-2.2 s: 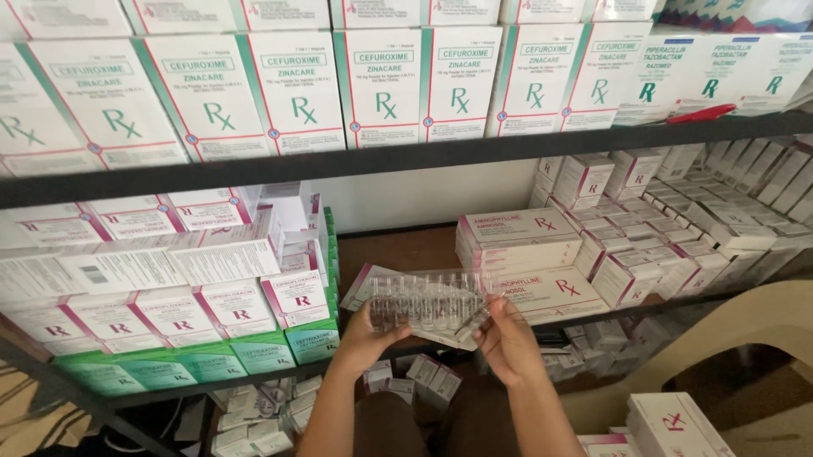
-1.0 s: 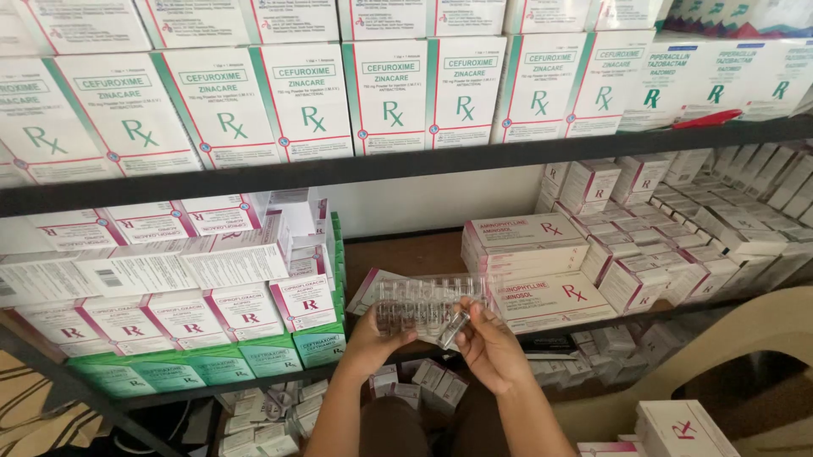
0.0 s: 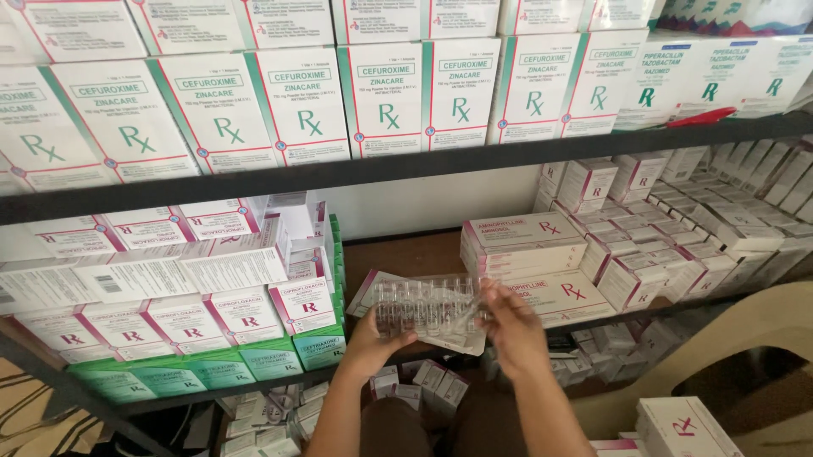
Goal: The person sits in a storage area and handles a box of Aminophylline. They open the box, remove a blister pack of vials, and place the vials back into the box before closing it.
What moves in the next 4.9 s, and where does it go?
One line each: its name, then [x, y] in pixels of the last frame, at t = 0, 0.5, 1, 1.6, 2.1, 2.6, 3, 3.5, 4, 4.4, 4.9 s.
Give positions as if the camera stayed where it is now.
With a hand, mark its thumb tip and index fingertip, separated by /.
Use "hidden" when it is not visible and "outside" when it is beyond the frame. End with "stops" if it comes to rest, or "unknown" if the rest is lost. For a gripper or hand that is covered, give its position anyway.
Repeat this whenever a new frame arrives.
clear glass ampoule: [473, 311] [489, 300] hidden hidden hidden hidden hidden hidden hidden hidden hidden
clear glass ampoule: hidden hidden [483, 307] [483, 297] [488, 300] [449, 314] [449, 315] [446, 316] [439, 319] [457, 309] [489, 294]
right hand: [494, 295]/[489, 289] [499, 289]/[500, 274] [495, 294]/[506, 272] [483, 293]/[489, 287] [509, 286]/[504, 284] [462, 291]/[449, 283] [459, 295]/[455, 289] [461, 295]/[448, 284] [458, 294]/[453, 293] [473, 293]/[462, 282] [496, 282]/[493, 265]

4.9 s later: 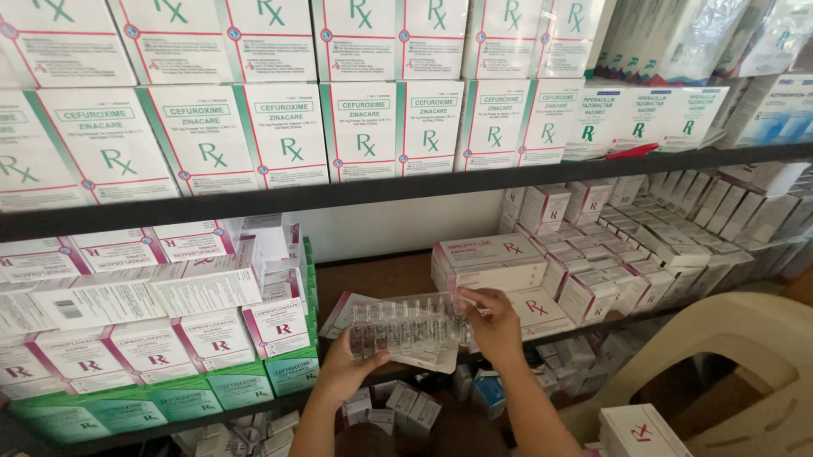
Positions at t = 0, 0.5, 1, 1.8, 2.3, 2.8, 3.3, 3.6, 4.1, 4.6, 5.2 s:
clear glass ampoule: hidden hidden [440, 327] [429, 335] [420, 341] [428, 340] [427, 340] [421, 332] [419, 334] [450, 322] [439, 324]
right hand: [466, 305]/[463, 289] [458, 316]/[466, 293] [436, 320]/[447, 309] [444, 315]/[435, 311] [433, 320]/[417, 316] [439, 345]/[421, 324] [443, 350]/[431, 335] [434, 342]/[426, 325] [429, 344]/[423, 325] [446, 327]/[457, 305] [438, 332]/[447, 318]

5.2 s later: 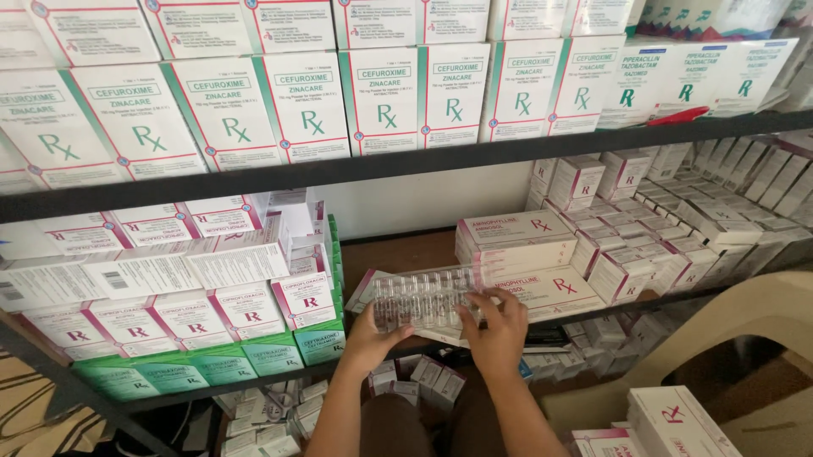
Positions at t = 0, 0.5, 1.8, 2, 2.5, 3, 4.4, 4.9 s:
right hand: [462, 309]/[471, 295] [468, 307]/[500, 276] [448, 314]/[448, 298] [460, 302]/[455, 290] [436, 336]/[435, 288] [437, 337]/[441, 287] [457, 306]/[465, 290] [444, 310]/[496, 268]

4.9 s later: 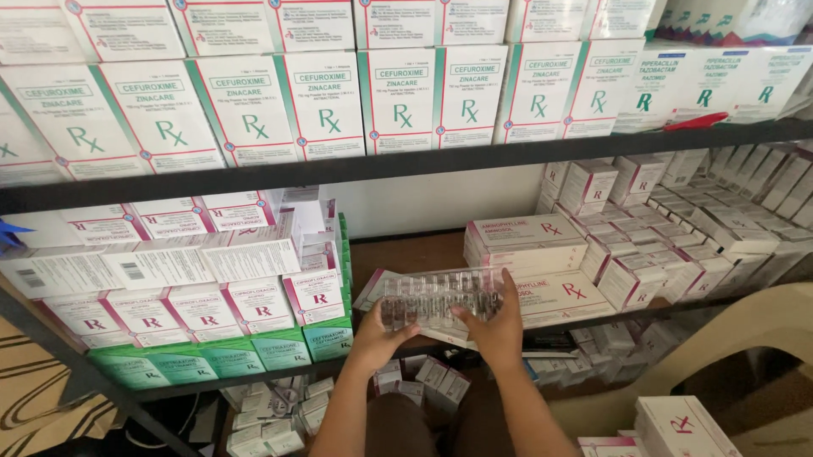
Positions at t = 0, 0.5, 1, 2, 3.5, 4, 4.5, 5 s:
right hand: [453, 310]/[506, 270] [453, 311]/[494, 273] [442, 314]/[448, 290] [441, 327]/[449, 290] [460, 314]/[455, 290] [463, 319]/[457, 298] [460, 317]/[464, 299] [443, 314]/[454, 305]

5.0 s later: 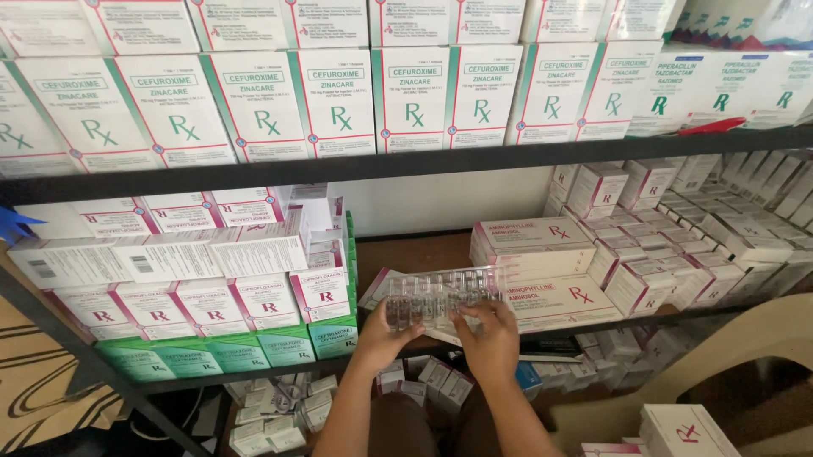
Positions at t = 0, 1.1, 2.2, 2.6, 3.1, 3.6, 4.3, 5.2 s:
clear glass ampoule: hidden hidden [439, 291] [436, 291] [443, 304] [447, 299] [452, 302] [440, 297]
left hand: [426, 327]/[409, 299] [427, 321]/[395, 285] [446, 292]/[440, 288] [437, 275]/[432, 270] [443, 285]/[447, 272] [439, 287]/[445, 271] [441, 289]/[449, 274] [447, 295]/[445, 278]
right hand: [454, 317]/[466, 308] [457, 316]/[511, 280] [463, 322]/[512, 288] stops

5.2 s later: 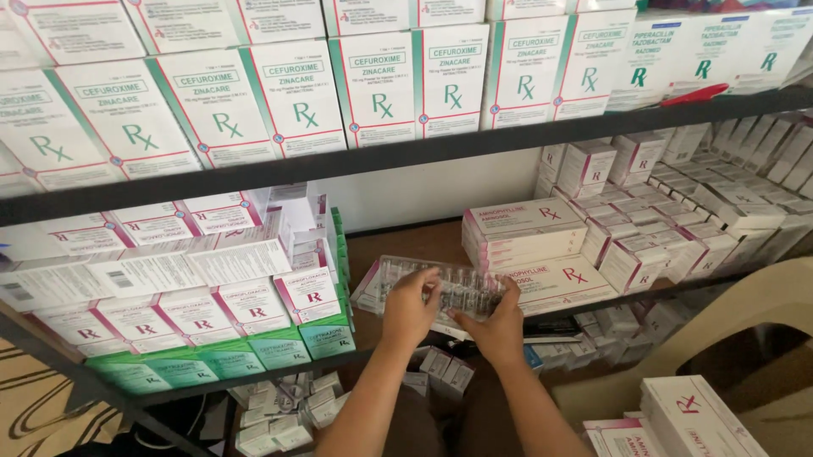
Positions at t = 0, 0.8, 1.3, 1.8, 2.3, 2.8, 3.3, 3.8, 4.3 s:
clear glass ampoule: hidden hidden hidden hidden hidden hidden [419, 290] [445, 274] [454, 271]
left hand: [437, 286]/[434, 269] [433, 285]/[444, 262] [436, 308]/[438, 292] [433, 303]/[438, 259] [397, 275]/[395, 269] [383, 273]/[380, 262] [385, 278]/[380, 263] [385, 277]/[389, 272] [385, 277]/[390, 275]
right hand: [452, 312]/[504, 277] [452, 313]/[502, 277] [452, 313]/[503, 277] [451, 312]/[502, 278] [451, 314]/[505, 278] [439, 302]/[475, 262] [419, 281]/[427, 275] [454, 251]/[449, 255] [460, 249]/[441, 245]

